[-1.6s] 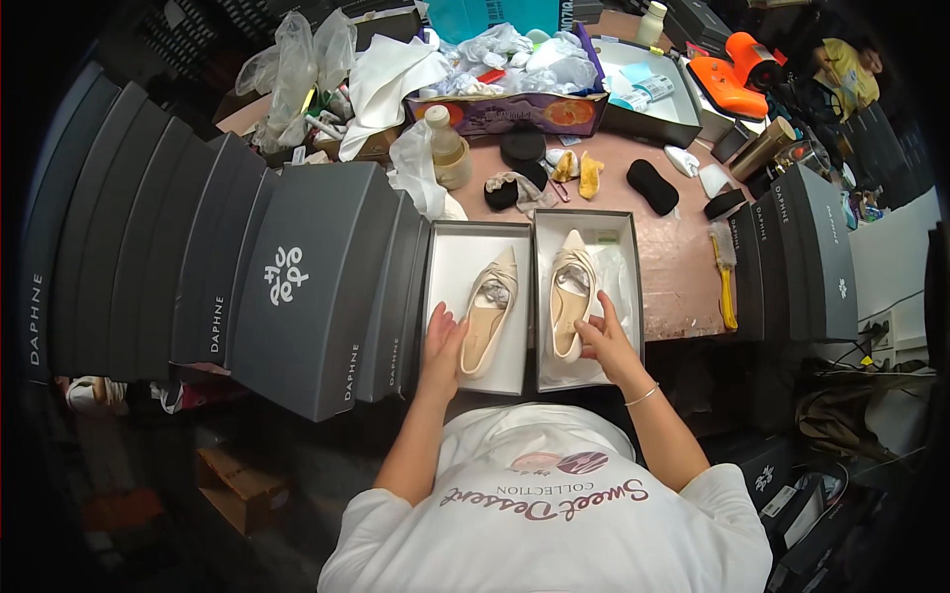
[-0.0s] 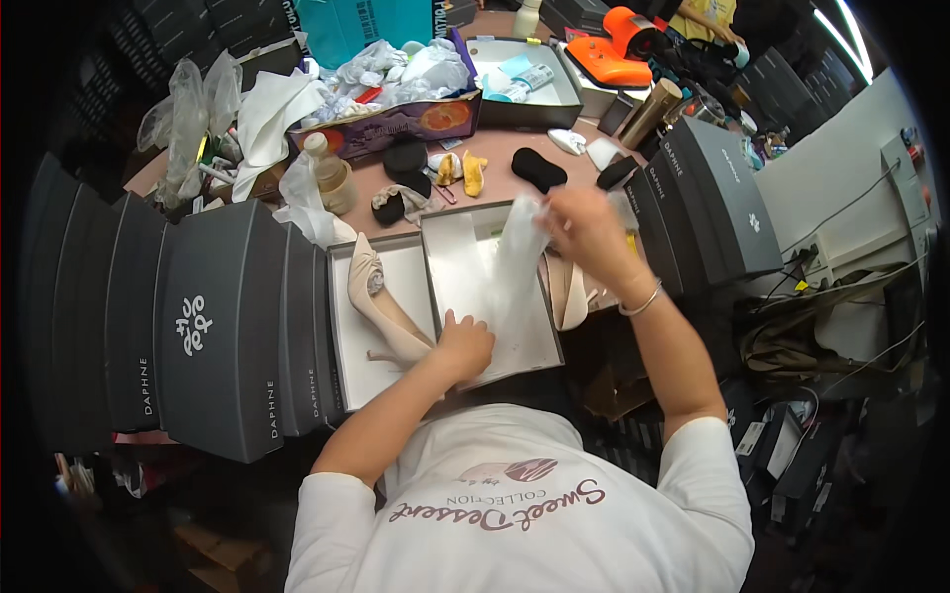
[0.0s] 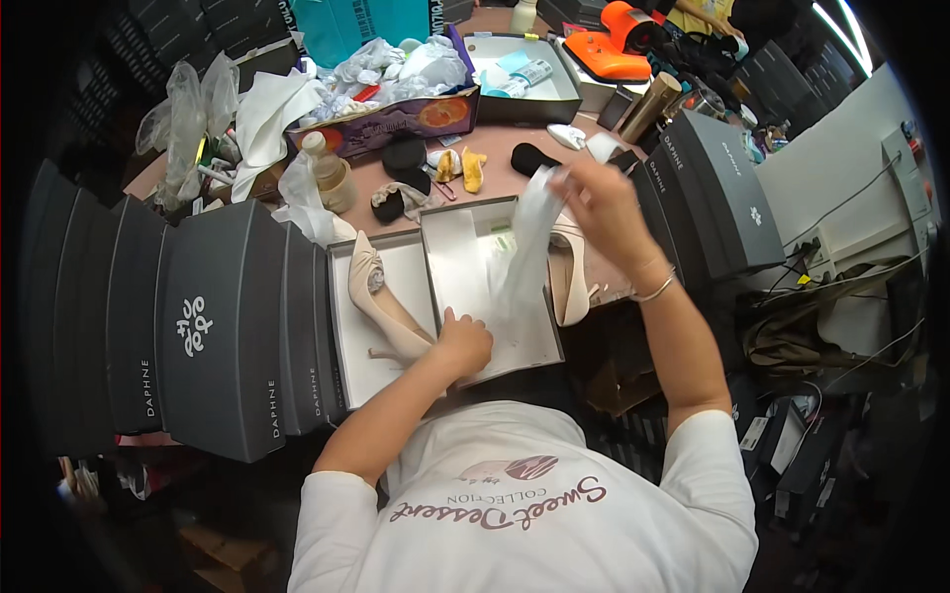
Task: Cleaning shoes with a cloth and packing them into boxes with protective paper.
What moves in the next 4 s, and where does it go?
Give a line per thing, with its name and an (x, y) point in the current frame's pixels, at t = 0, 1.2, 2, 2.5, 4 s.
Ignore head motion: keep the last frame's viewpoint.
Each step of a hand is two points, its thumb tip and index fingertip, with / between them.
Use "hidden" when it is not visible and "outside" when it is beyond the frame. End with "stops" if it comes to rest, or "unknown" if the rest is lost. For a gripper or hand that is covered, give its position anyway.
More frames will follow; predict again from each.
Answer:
cream high-heeled shoe: (568, 270) (568, 270) (605, 247) (576, 303) hidden
white translucent shoe bag: (524, 255) (438, 303) (398, 232) (487, 209) (625, 257)
left hand: (482, 356)/(477, 345) (404, 354)/(380, 315) (314, 198)/(322, 174) (473, 241)/(474, 228) (580, 396)/(601, 366)
right hand: (555, 188)/(568, 183) (456, 294)/(457, 301) (591, 306)/(605, 296) (601, 307)/(557, 297) (600, 290)/(596, 269)

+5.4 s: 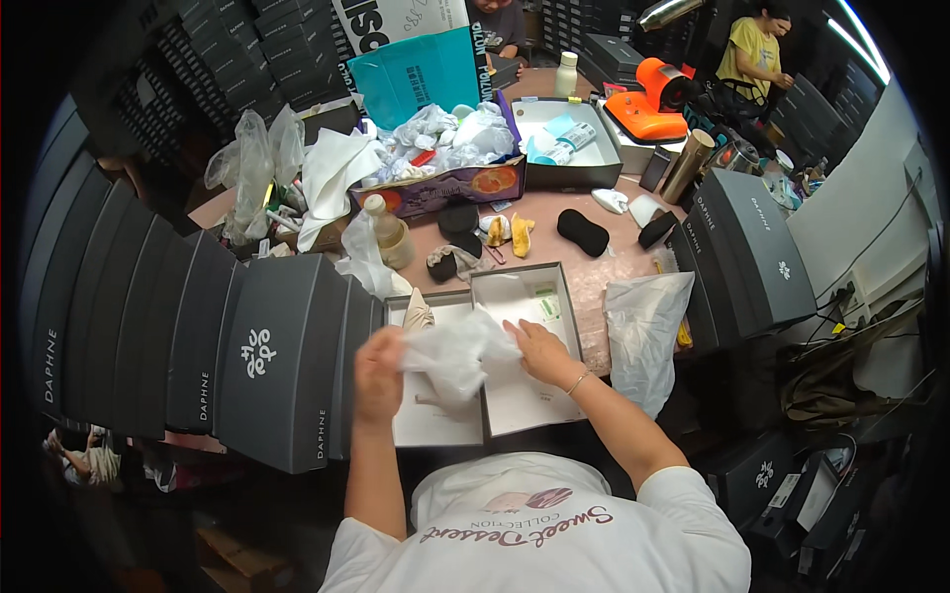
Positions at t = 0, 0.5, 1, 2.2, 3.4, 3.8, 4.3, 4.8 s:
cream high-heeled shoe: (419, 314) (419, 314) (419, 314) (424, 338) (525, 363) (558, 362) (539, 332) (525, 348)
white translucent shoe bag: (454, 356) (471, 374) (445, 357) (372, 486) (473, 299) (492, 311) (518, 311) (509, 341)
left hand: (396, 341)/(407, 345) (458, 356)/(439, 366) (491, 398)/(482, 364) (318, 465)/(339, 468) (470, 291)/(466, 282) (498, 301)/(497, 294) (562, 430)/(580, 418) (554, 456)/(569, 448)
right hand: (526, 351)/(509, 324) (544, 346)/(534, 303) (476, 251)/(463, 249) (432, 392)/(446, 364) (570, 396)/(538, 364) (603, 361)/(558, 366) (544, 356)/(523, 337) (540, 355)/(518, 336)

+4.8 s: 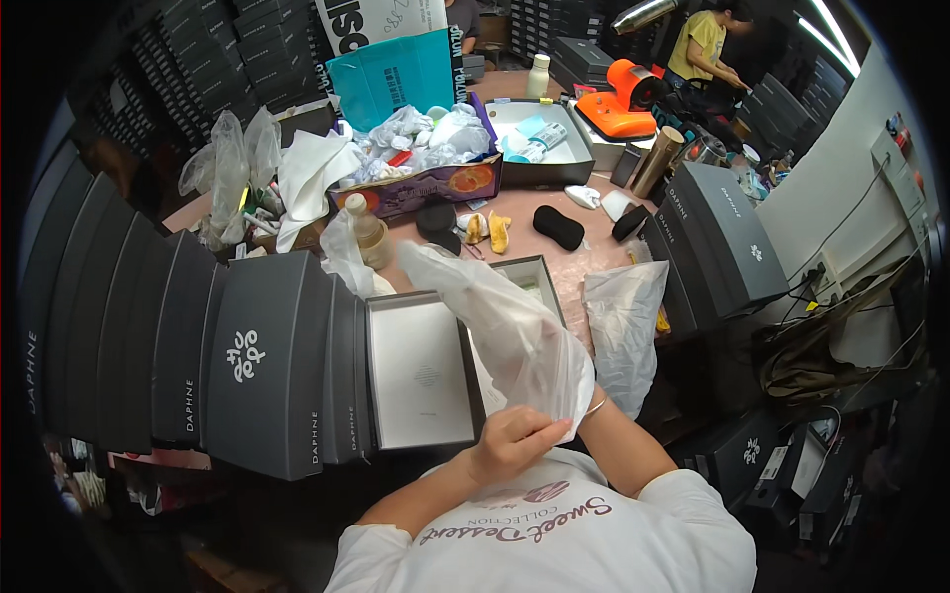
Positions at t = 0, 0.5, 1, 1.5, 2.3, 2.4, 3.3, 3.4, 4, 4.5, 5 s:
cream high-heeled shoe: (512, 338) (493, 325) hidden hidden hidden hidden hidden hidden hidden hidden hidden
white translucent shoe bag: (625, 332) (625, 332) (625, 332) (625, 332) (625, 332) (625, 332) (642, 321) (642, 313) (647, 397) (590, 374) (508, 345)
white translucent shoe bag: (505, 326) (490, 313) (584, 321) (640, 328) (496, 367) (483, 364) (527, 385) (527, 385) (527, 385) (527, 385) hidden
white protective paper sheet: (489, 382) (489, 382) (489, 382) (516, 323) (456, 235) (530, 267) (513, 321) (513, 321) (513, 321) (513, 321) hidden
left hand: (553, 441)/(569, 430) (460, 417)/(435, 371) (549, 407)/(539, 357) (530, 371)/(565, 332) (428, 253)/(424, 247) (484, 275)/(493, 263) (550, 321)/(547, 313) (557, 295)/(561, 307) (610, 397)/(625, 397) (587, 349)/(594, 318) (461, 374)/(463, 358)
right hand: (528, 344)/(504, 327) (465, 375)/(462, 334) (610, 334)/(572, 317) (650, 361)/(636, 331) (505, 389)/(507, 363) (493, 392)/(500, 364) (672, 320)/(677, 307) (670, 263)/(670, 261) (552, 457)/(536, 435) (619, 388)/(598, 359) (528, 341)/(543, 318)

